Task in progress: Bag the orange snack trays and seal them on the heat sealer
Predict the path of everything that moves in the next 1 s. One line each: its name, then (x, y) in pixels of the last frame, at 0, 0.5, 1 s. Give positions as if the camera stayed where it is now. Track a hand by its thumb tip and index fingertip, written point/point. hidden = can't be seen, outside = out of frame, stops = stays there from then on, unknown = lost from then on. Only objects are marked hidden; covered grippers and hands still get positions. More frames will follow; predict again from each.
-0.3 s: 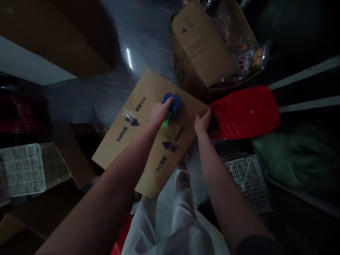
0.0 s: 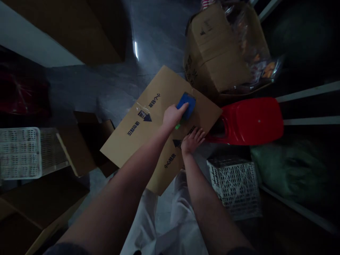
blue tape dispenser: (185, 108) (116, 205) (120, 196)
left hand: (188, 103)/(180, 112) (109, 212)/(112, 210) (114, 201)/(118, 201)

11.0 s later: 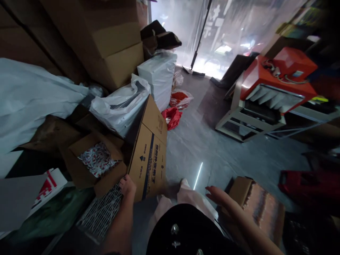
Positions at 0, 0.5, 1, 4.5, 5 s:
brown cardboard box with printed arrows: hidden (158, 137) (185, 136) hidden hidden
right hand: (208, 195)/(205, 191) (194, 145)/(192, 144) (182, 157)/(182, 156) outside outside

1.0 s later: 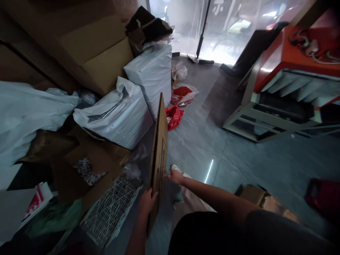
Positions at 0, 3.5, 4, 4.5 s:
left hand: (155, 193)/(154, 191) outside unknown
right hand: (165, 175)/(168, 173) outside outside outside

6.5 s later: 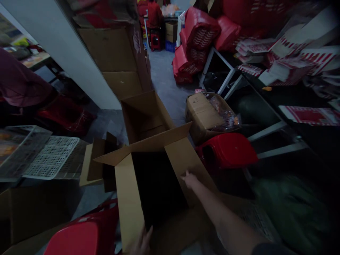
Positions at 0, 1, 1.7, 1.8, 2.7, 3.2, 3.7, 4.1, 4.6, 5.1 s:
blue tape dispenser: outside outside outside outside outside outside outside outside (235, 168) (178, 157)
brown cardboard box with printed arrows: (158, 188) (160, 182) (158, 177) (159, 174) (163, 181) (163, 178) (166, 179) (167, 179) (169, 180) (172, 182)
left hand: (148, 253)/(150, 222) (158, 240)/(156, 240) (152, 205)/(150, 202) (151, 194)/(148, 187) (159, 193)/(151, 184) (168, 179)/(161, 169) unknown
right hand: (186, 185)/(181, 177) (164, 178)/(164, 178) (149, 185)/(147, 185) unknown

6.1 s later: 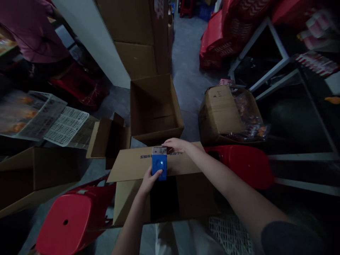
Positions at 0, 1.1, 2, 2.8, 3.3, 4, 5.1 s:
blue tape dispenser: (159, 164) (163, 166) (162, 164) (163, 163) (163, 162) (165, 161) (170, 221)
brown cardboard box with printed arrows: (162, 184) (162, 184) (162, 184) (162, 184) (160, 182) (158, 180) (164, 178)
left hand: (161, 170)/(160, 165) (164, 166)/(163, 170) (162, 159)/(162, 164) (162, 158)/(162, 167) (163, 153)/(162, 162) (168, 157)/(164, 164) (169, 228)/(170, 226)
right hand: (161, 145)/(162, 148) (163, 140)/(163, 142) (161, 144)/(164, 144) (190, 212)/(180, 204) (178, 189)/(179, 176) (176, 180)/(180, 169) (177, 180)/(175, 170)

